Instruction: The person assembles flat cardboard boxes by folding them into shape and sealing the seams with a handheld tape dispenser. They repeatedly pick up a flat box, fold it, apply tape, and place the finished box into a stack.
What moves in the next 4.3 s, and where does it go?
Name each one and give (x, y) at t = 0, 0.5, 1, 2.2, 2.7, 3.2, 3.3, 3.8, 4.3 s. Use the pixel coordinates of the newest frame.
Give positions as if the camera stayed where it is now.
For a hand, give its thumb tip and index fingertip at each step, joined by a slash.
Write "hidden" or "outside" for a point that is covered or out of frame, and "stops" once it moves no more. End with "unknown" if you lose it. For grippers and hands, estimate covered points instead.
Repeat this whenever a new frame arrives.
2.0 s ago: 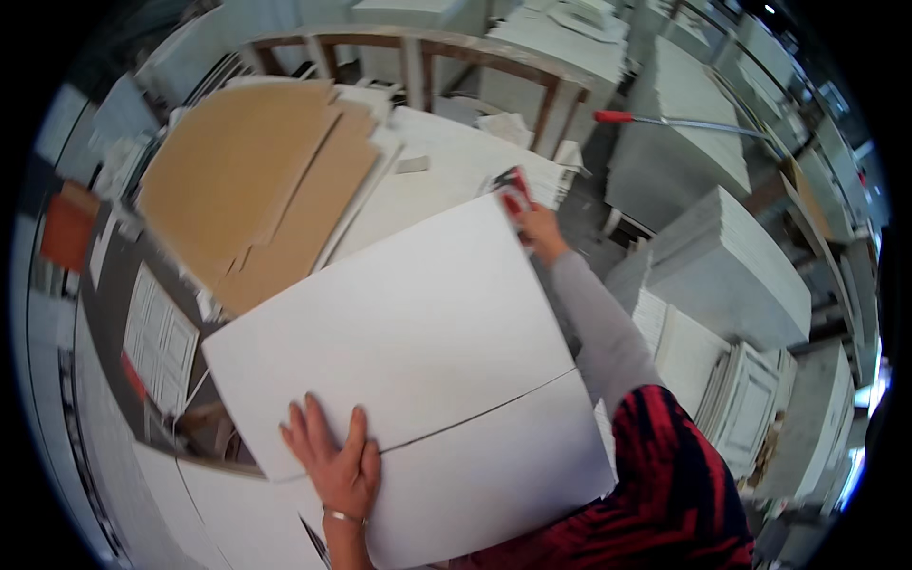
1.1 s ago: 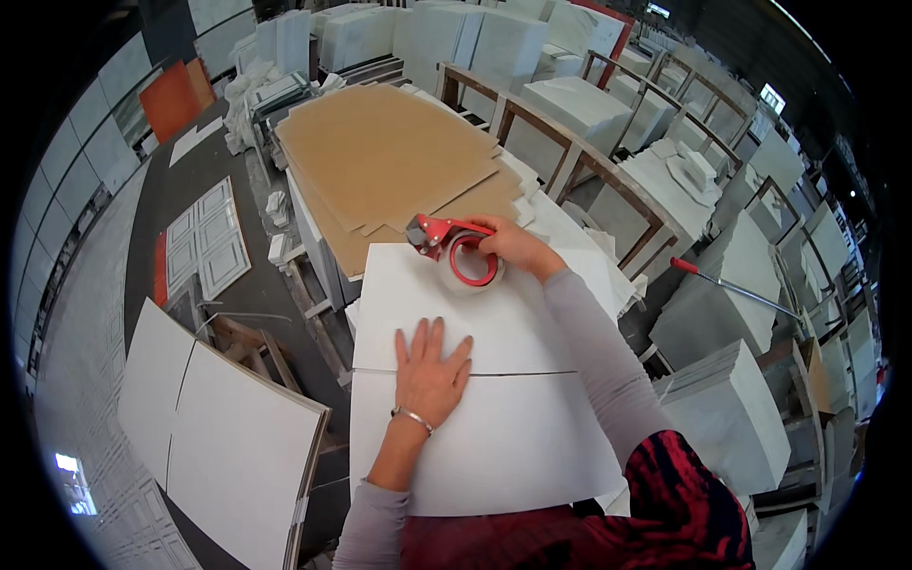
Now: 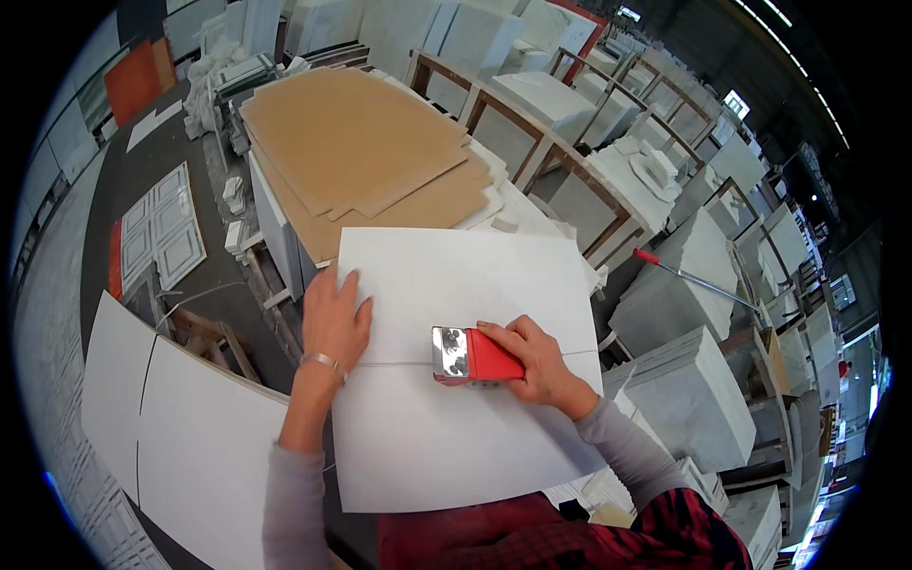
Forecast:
red tape dispenser: (473, 356) (490, 375) (480, 357) (421, 359) (424, 366) (449, 374) (447, 380) (627, 339) (621, 350)
white cardboard box with brown interior: (463, 368) (462, 379) (465, 369) (446, 365) (458, 367) (477, 361) (480, 362) (495, 369) (496, 370)
left hand: (371, 306)/(357, 273) (442, 257)/(419, 247) (435, 251)/(425, 238) (302, 351)/(310, 375) (317, 348)/(307, 329) (359, 311)/(345, 275) (396, 281)/(387, 243) (421, 282)/(414, 242) (414, 273)/(410, 234)
right hand: (504, 372)/(481, 325) (517, 386)/(500, 344) (505, 373)/(490, 332) (465, 374)/(426, 334) (466, 390)/(434, 342) (447, 413)/(439, 366) (446, 419)/(438, 375) (654, 358)/(635, 340) (634, 365)/(612, 338)

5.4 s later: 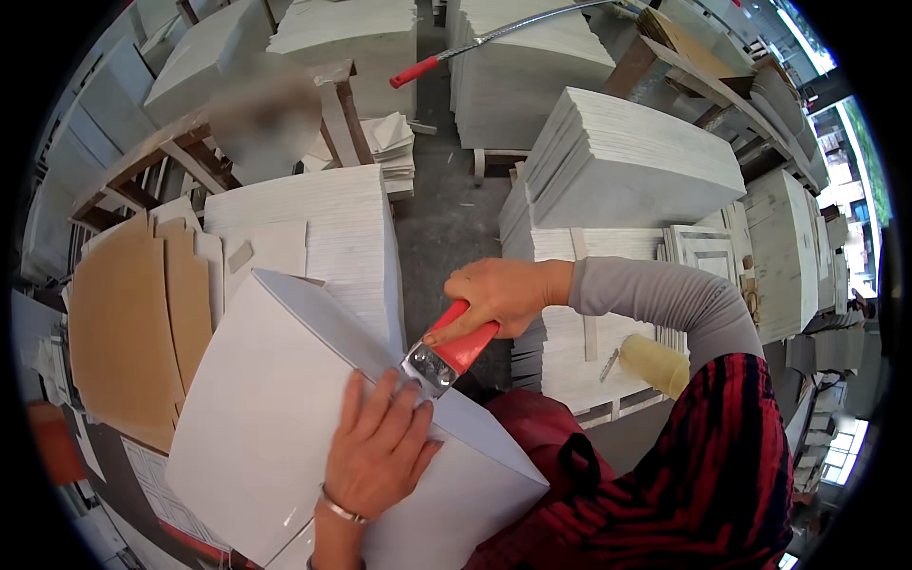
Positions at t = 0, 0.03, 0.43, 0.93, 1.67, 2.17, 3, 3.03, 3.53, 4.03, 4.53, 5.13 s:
red tape dispenser: (449, 349) (450, 350) (471, 351) (405, 312) (318, 258) (330, 248) (330, 248) (330, 248) hidden hidden hidden hidden
white cardboard box with brown interior: (342, 435) (344, 435) (363, 423) (344, 422) (342, 455) (331, 472) (316, 512) (329, 511) (322, 473) (327, 437) outside hidden
left hand: (414, 442)/(413, 407) (419, 440)/(418, 407) (425, 441)/(423, 418) (461, 439)/(435, 431) (252, 555)/(220, 551) (264, 567)/(271, 537) outside/(303, 559) outside/(307, 556) outside/(331, 569) outside/(342, 569) outside outside
right hand: (484, 326)/(433, 345) (485, 328)/(435, 345) (517, 336)/(471, 339) (535, 308)/(523, 298) (322, 304)/(318, 259) (375, 348)/(357, 301) (411, 448)/(374, 395) (417, 441)/(382, 389) (489, 297)/(458, 277) (483, 189)/(485, 185) (190, 230)/(201, 207) unknown

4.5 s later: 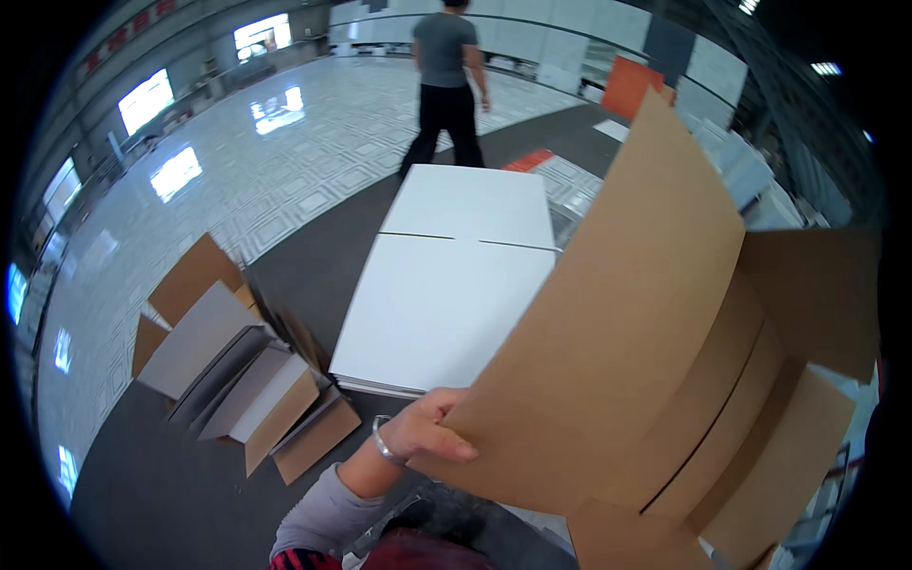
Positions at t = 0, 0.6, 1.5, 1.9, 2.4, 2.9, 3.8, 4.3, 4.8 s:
white cardboard box with brown interior: (677, 385) (215, 204) (144, 271) (165, 276) (181, 274) (140, 243) (195, 317) (219, 317) (150, 258)
left hand: (459, 461)/(499, 409) (72, 369)/(70, 325) (124, 362)/(151, 369) (105, 331)/(129, 347) (144, 371)/(140, 354) (119, 404)/(105, 387) (154, 468)/(153, 459) (157, 438)/(162, 439) (66, 339)/(71, 342)
right hand: (762, 536)/(760, 532) (558, 196)/(556, 191) (206, 239)/(212, 243) (235, 286)/(240, 289) (266, 302)/(280, 285) (233, 170)/(247, 139) (329, 209)/(335, 221) (347, 220)/(355, 231) (303, 141)/(312, 150)

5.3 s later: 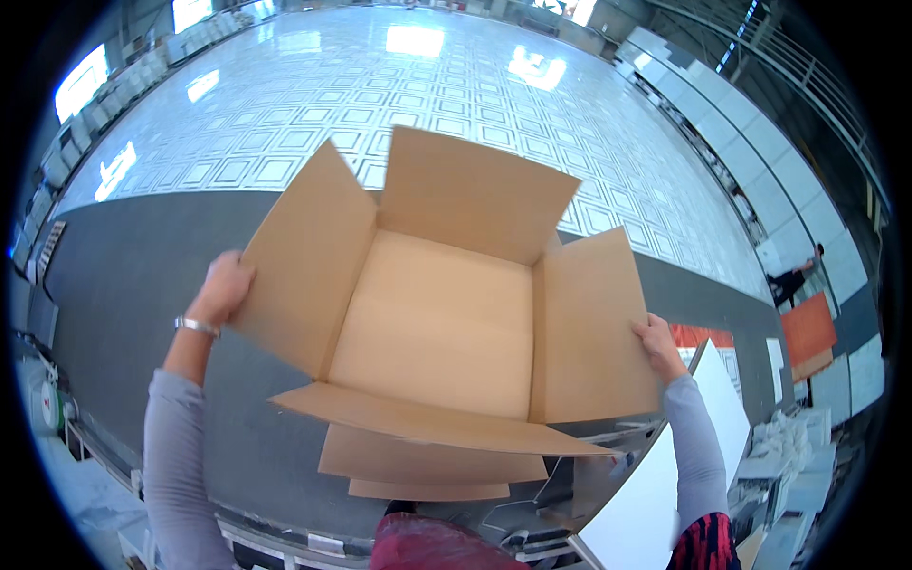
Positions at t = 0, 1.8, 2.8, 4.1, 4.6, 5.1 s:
white cardboard box with brown interior: (442, 313) (545, 318) (545, 318) hidden hidden hidden
white cardboard box with brown interior: (663, 470) (660, 487) (706, 531) hidden hidden hidden
left hand: (247, 270)/(243, 269) (508, 366)/(503, 328) (692, 550)/(696, 546) unknown
right hand: (630, 319)/(628, 314) (662, 559)/(674, 559) outside unknown

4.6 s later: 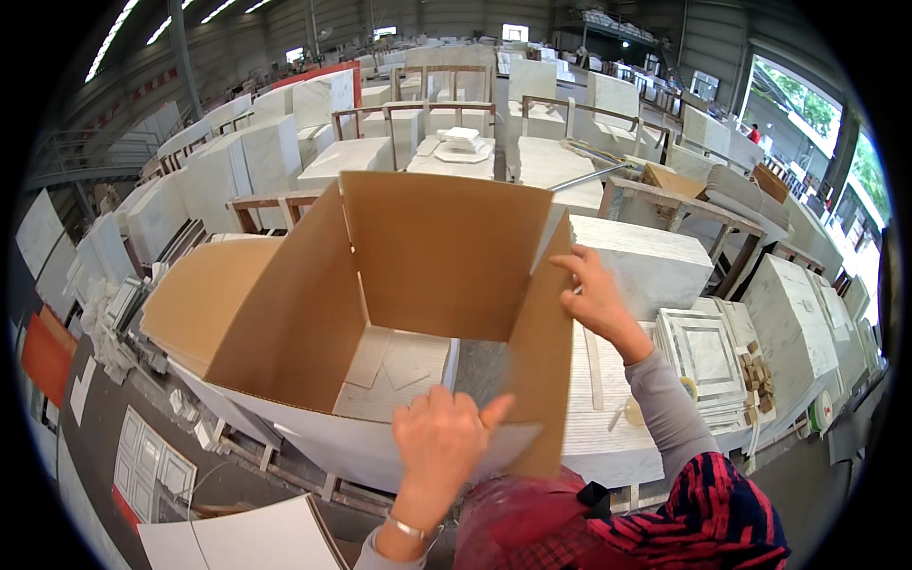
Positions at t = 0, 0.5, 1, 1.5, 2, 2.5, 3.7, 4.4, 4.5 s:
white cardboard box with brown interior: (406, 328) (412, 333) (388, 355) (374, 361) (355, 349) (363, 360) (358, 377) (381, 378) (382, 396)
left hand: (506, 399)/(455, 429) (492, 378)/(463, 388) (447, 402)/(434, 379) (427, 395)/(409, 361) (400, 394)/(391, 373) (230, 386)/(220, 380) (267, 419)/(247, 417) (268, 425)/(242, 417) (271, 429)/(243, 422)
right hand: (566, 291)/(556, 263) (510, 211)/(510, 176) (470, 390)/(427, 360) (545, 350)/(522, 325) (402, 383)/(402, 354) (397, 387)/(393, 367) (411, 289)/(441, 287) (419, 326)/(439, 334) (427, 294)/(429, 316)

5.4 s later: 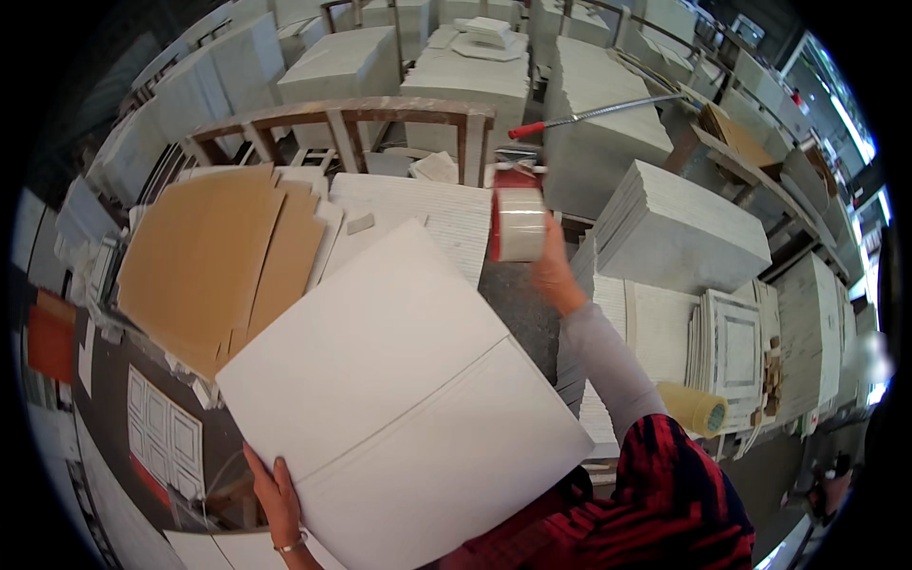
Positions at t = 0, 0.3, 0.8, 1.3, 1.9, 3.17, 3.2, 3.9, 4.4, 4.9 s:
red tape dispenser: (517, 214) (461, 324) (358, 447) (353, 465) (327, 466) (328, 497) (329, 494) (552, 315) (509, 349) (525, 348)
white cardboard box with brown interior: (399, 413) (399, 414) (363, 451) (356, 454) (356, 454) (396, 404) (398, 403) (407, 404) (399, 394) (416, 380)
left hand: (277, 460)/(244, 442) (287, 449)/(252, 431) (284, 456)/(247, 451) (334, 450)/(363, 451) (266, 478)/(285, 492) (344, 318)/(329, 283) (352, 318)/(336, 282) (336, 314)/(323, 281) (461, 383)/(478, 358) (486, 400)/(490, 383)
right hand: (516, 223)/(511, 206) (473, 333)/(445, 259) (407, 415)/(361, 424) (413, 434)/(364, 443) (396, 439)/(345, 450) (370, 493)/(350, 494) (373, 495)/(354, 495) (598, 312)/(558, 322) (538, 360)/(504, 350) (550, 364)/(529, 355)

